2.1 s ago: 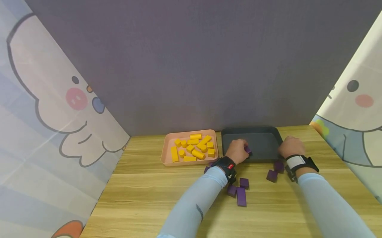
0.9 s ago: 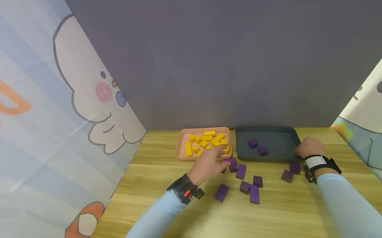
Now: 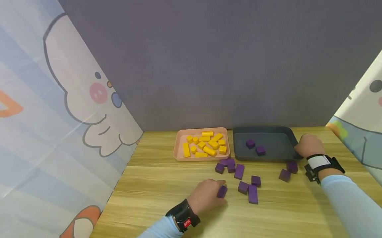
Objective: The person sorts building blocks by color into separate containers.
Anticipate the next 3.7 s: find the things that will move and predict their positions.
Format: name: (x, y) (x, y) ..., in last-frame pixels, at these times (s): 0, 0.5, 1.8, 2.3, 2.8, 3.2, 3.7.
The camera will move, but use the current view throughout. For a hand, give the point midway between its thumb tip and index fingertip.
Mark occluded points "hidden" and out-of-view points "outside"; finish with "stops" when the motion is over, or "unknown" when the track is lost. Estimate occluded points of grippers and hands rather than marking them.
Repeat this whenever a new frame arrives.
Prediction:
purple rectangular block: (222, 192) (223, 192) (243, 130) (250, 125) (247, 131) (247, 134) hidden
left hand: (227, 198) (223, 200) (245, 131) (251, 131) (249, 138) (248, 139) unknown

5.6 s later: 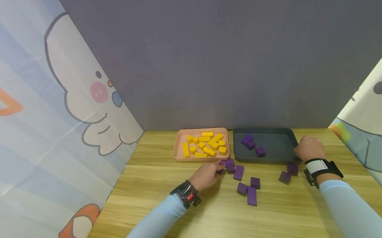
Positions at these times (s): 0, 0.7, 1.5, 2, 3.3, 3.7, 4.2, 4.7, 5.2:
purple cube: (220, 171) (214, 173) (231, 138) (251, 132) (264, 139) (266, 141) stops
left hand: (224, 174) (217, 177) (236, 140) (257, 132) (269, 141) (270, 142) (269, 142) (265, 134) (250, 128)

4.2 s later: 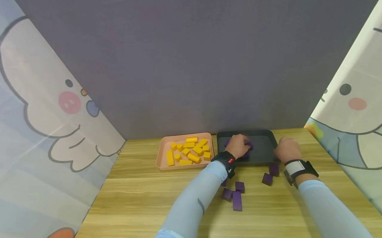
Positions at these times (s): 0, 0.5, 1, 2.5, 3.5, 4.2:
purple cube: (215, 175) (215, 175) (215, 175) (216, 175) (207, 179) hidden
left hand: (252, 144) (247, 138) (230, 133) (221, 179) (208, 184) unknown

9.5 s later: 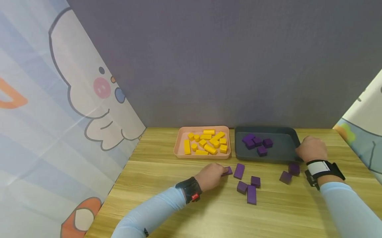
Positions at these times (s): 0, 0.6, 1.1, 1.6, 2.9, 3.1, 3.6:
purple rectangular block: (227, 171) (224, 170) (239, 146) (272, 138) (272, 153) stops
left hand: (224, 178) (223, 174) (241, 150) (275, 142) (273, 152) (274, 151) (274, 145)

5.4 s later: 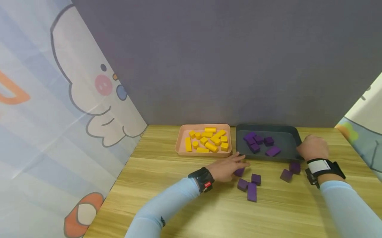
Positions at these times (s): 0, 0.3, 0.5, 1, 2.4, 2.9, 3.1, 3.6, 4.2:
purple rectangular block: (239, 171) (240, 170) (240, 171) (240, 170) (245, 147) (263, 143) (265, 147) (261, 148) hidden
left hand: (244, 174) (244, 174) (243, 174) (244, 172) (252, 151) (269, 146) (270, 150) (266, 151) unknown

